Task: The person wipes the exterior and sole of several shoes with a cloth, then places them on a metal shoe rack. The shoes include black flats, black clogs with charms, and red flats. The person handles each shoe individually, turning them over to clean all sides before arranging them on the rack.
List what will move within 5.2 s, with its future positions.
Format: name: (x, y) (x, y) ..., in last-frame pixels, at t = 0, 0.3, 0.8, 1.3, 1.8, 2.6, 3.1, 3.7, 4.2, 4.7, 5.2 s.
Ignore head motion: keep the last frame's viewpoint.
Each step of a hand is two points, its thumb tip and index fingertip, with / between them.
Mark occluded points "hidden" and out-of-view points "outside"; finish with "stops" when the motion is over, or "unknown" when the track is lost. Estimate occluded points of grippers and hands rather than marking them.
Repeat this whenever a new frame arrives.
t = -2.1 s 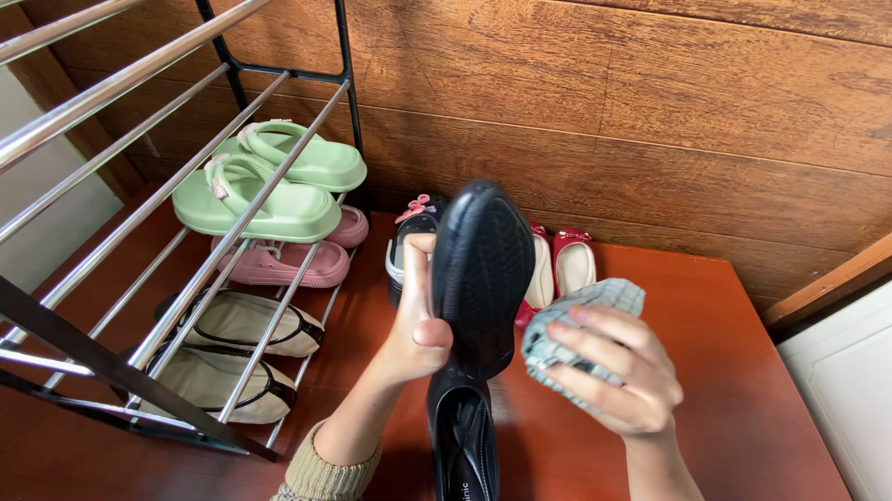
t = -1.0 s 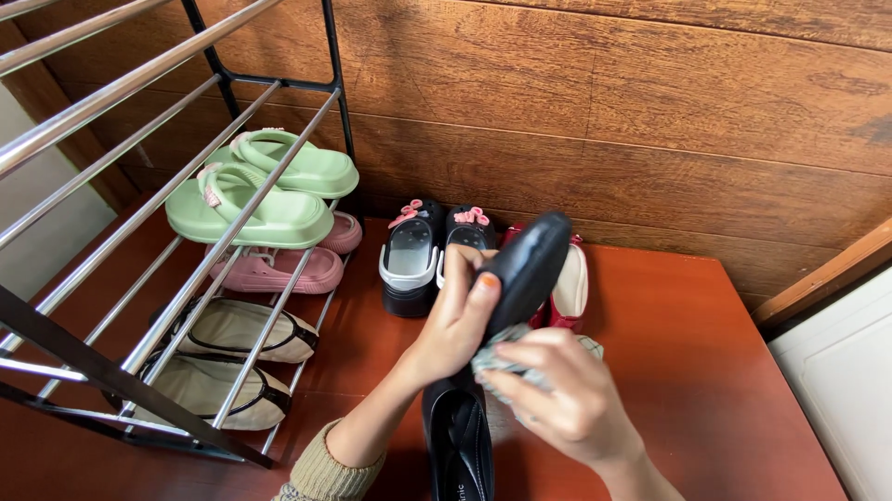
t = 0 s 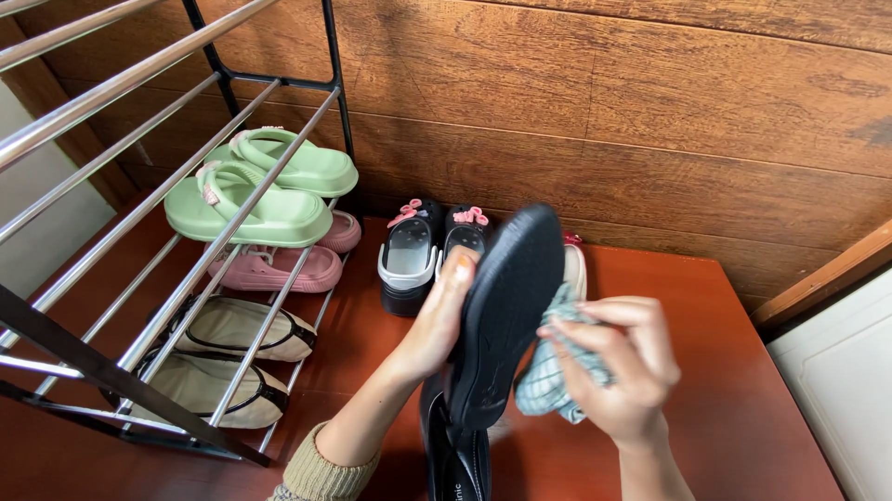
black leather flat shoe: (505, 315) (474, 266) (528, 306) (532, 341) (455, 274) (449, 297) (385, 262) (450, 272) (519, 320) (511, 295) (447, 276)
light blue checked cloth: (560, 362) (516, 398) (569, 402) (619, 329) (523, 367) (485, 400) (520, 338) (545, 384) (596, 346) (544, 347) (559, 455)
left hand: (465, 262)/(479, 283) (440, 248)/(435, 251) (535, 310)/(543, 260) (529, 377)/(562, 305) (393, 261)/(440, 222) (467, 353)/(403, 269) (310, 279)/(330, 232) (375, 226)/(442, 206) (511, 314)/(540, 271) (512, 298)/(522, 246) (473, 277)/(442, 225)
right hand: (548, 330)/(561, 324) (482, 373)/(487, 373) (542, 355)/(550, 341) (634, 290)/(630, 281) (508, 327)/(500, 288) (489, 356)/(492, 310) (529, 344)/(481, 341) (530, 366)/(518, 333) (599, 321)/(606, 288) (529, 346)/(538, 322) (507, 438)/(509, 428)

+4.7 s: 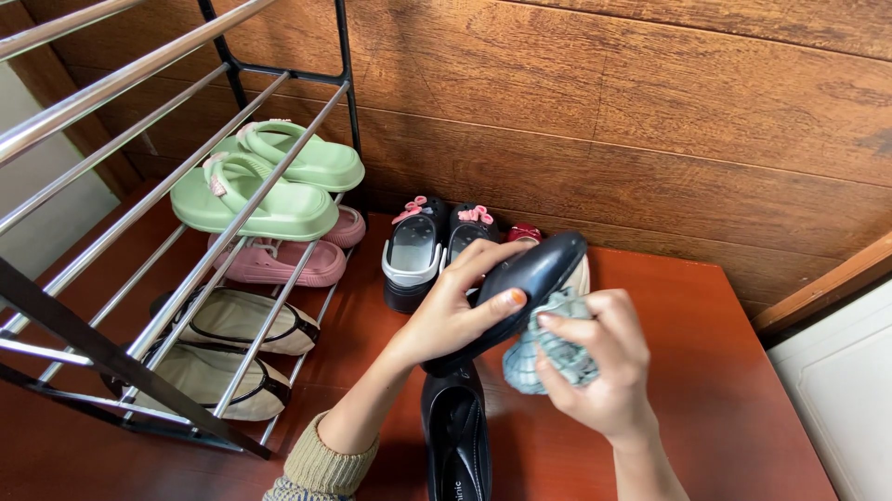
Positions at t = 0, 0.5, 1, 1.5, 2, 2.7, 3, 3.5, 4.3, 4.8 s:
black leather flat shoe: (519, 295) (453, 275) (406, 277) (363, 292) (254, 263) (195, 256) (211, 258) stops
black leather flat shoe: (456, 438) (456, 438) (456, 438) (456, 438) (456, 438) (456, 438) (456, 438) (468, 430) (515, 388) (510, 382)
light blue checked cloth: (551, 348) (562, 456) (526, 442) (526, 442) (526, 442) (526, 442) (526, 442) (526, 442) (564, 369) (594, 376)
left hand: (522, 297)/(531, 246) (483, 276)/(452, 224) (395, 246)/(354, 242) (420, 403)/(393, 344) (337, 315)/(318, 289) (342, 305)/(258, 265) (345, 331)/(335, 318) (464, 380)/(435, 384) (533, 391)/(492, 321) (524, 404)/(525, 271)
right hand: (537, 346)/(547, 322) (511, 438)/(513, 428) (405, 370)/(439, 293) (417, 302)/(379, 266) (309, 248)/(284, 230) (239, 223)/(233, 230) (331, 225)/(310, 235) (528, 470)/(547, 405) (552, 387)/(554, 332) (590, 408)/(581, 345)

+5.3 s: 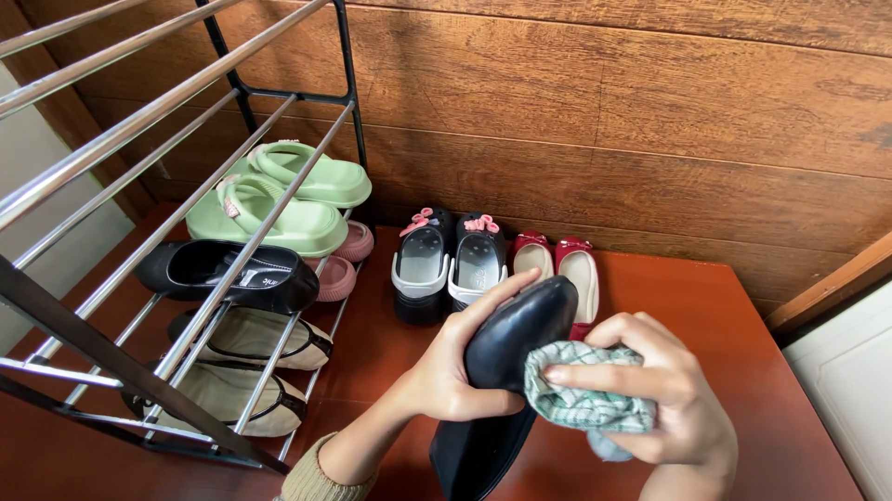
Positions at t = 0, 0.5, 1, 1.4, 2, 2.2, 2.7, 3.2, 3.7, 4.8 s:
black leather flat shoe: (502, 379) (495, 380) (493, 382) (490, 371) (503, 361) (503, 339) (488, 361) (442, 350) (436, 358) (397, 310)
light blue checked cloth: (588, 394) (580, 399) (581, 394) (560, 396) (579, 332) (537, 370) (544, 348) (534, 405) (528, 451) (539, 388)
left hand: (520, 402)/(532, 274) (512, 403)/(529, 283) (508, 404)/(529, 284) (526, 376)/(529, 277) (512, 376)/(517, 283) (522, 375)/(506, 283) (504, 367)/(507, 279) (429, 357)/(430, 237) (403, 329)/(457, 228) (362, 297)/(293, 231)
right hand: (585, 431)/(554, 376) (583, 441)/(550, 387) (588, 419)/(552, 374) (553, 407)/(523, 373) (590, 341)/(553, 306) (533, 386)/(506, 362) (539, 347)/(523, 324) (541, 432)/(508, 397) (535, 480)/(509, 459) (557, 365)/(528, 333)

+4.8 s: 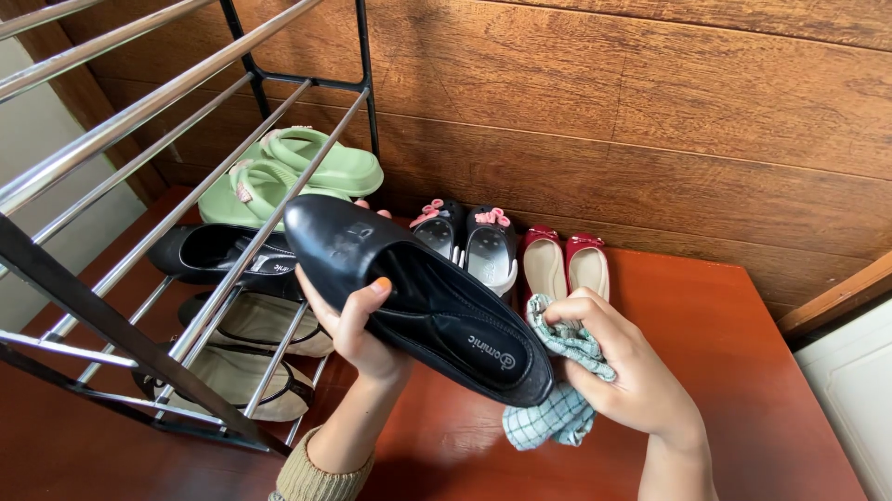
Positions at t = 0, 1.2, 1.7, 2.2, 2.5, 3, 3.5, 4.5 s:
black leather flat shoe: (418, 299) (437, 286) (461, 317) (488, 334) (479, 336) (488, 345) (477, 335) (491, 385)
light blue checked cloth: (560, 383) (525, 338) (566, 330) (537, 390) (532, 394) (546, 399) (533, 404) (543, 418)
left hand: (382, 285)/(313, 217) (380, 297)/(360, 249) (411, 280)/(426, 205) (469, 300)/(492, 233) (457, 306)/(489, 234) (468, 315)/(503, 243) (454, 338)/(483, 238) (482, 447)/(518, 368)
right hand: (575, 360)/(546, 327) (528, 342)/(488, 340) (595, 357)/(534, 320) (520, 360)/(509, 348) (522, 383)/(485, 382) (537, 386)/(513, 338) (526, 392)/(508, 352) (538, 386)/(522, 363)

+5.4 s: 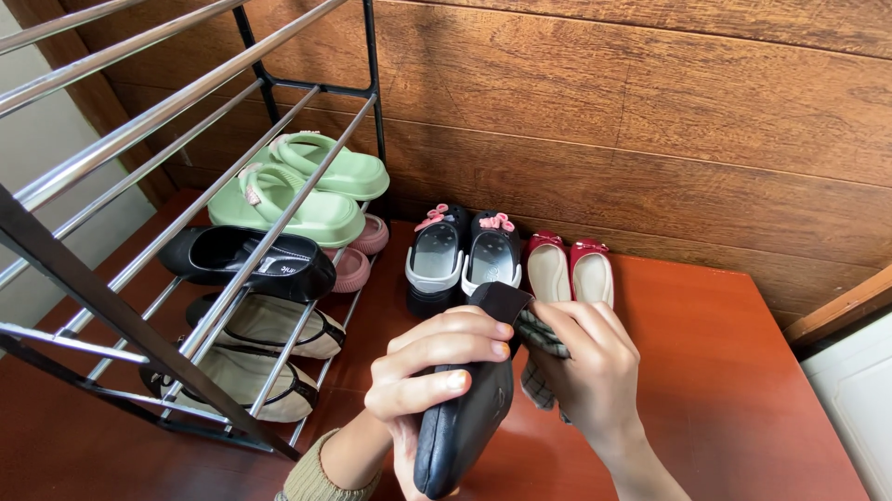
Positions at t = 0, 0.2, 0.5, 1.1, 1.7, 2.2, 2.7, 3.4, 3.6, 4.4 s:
black leather flat shoe: (470, 397) (462, 391) (456, 360) (437, 335) (469, 348) (480, 345) (445, 318) (469, 334) (457, 316) (456, 315)
light blue checked cloth: (544, 359) (537, 362) (514, 405) (522, 358) (526, 410) (529, 410) (533, 382) (521, 390) (518, 379) (562, 339)
left hand: (434, 479)/(465, 383) (434, 480)/(456, 365) (418, 417)/(457, 303) (391, 382)/(413, 264) (432, 379)/(483, 272) (458, 370)/(498, 270) (408, 336)/(426, 230) (448, 345)/(474, 254) (437, 276)/(443, 226) (437, 281)/(482, 228)
right hand: (551, 325)/(536, 311) (525, 334)/(531, 321) (503, 394)/(498, 377) (524, 333)/(509, 325) (499, 376)/(516, 372) (524, 380)/(496, 390) (525, 341)/(520, 328) (481, 430)/(493, 362) (482, 395)/(490, 333) (535, 324)/(552, 287)

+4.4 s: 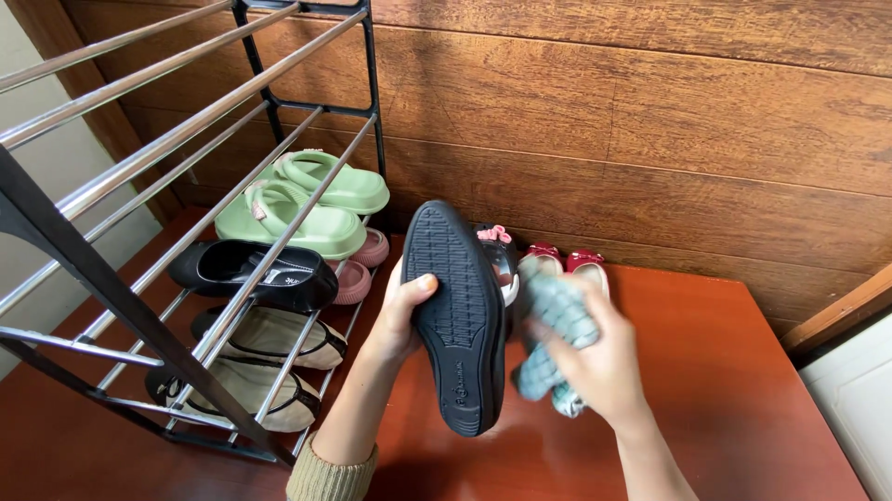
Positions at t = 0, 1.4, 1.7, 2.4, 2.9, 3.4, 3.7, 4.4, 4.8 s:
black leather flat shoe: (456, 315) (511, 359) (507, 328) (499, 350) (461, 304) (510, 331) (486, 299) (466, 329) (527, 389)
light blue checked cloth: (557, 338) (571, 351) (527, 409) (572, 369) (532, 434) (554, 355) (533, 384) (552, 416) (612, 336)
left hand: (438, 282)/(480, 234) (517, 321)/(536, 280) (491, 297)/(513, 264) (486, 298)/(515, 275) (393, 253)/(443, 245) (500, 292)/(502, 260) (456, 267)/(457, 241) (400, 256)/(443, 241) (498, 320)/(543, 319)
right hand: (531, 325)/(547, 290) (558, 363)/(549, 331) (501, 423)/(479, 409) (567, 364)/(567, 337) (524, 448)/(493, 441) (538, 347)/(530, 320) (515, 401)/(493, 390) (539, 421)/(510, 409) (599, 321)/(596, 306)

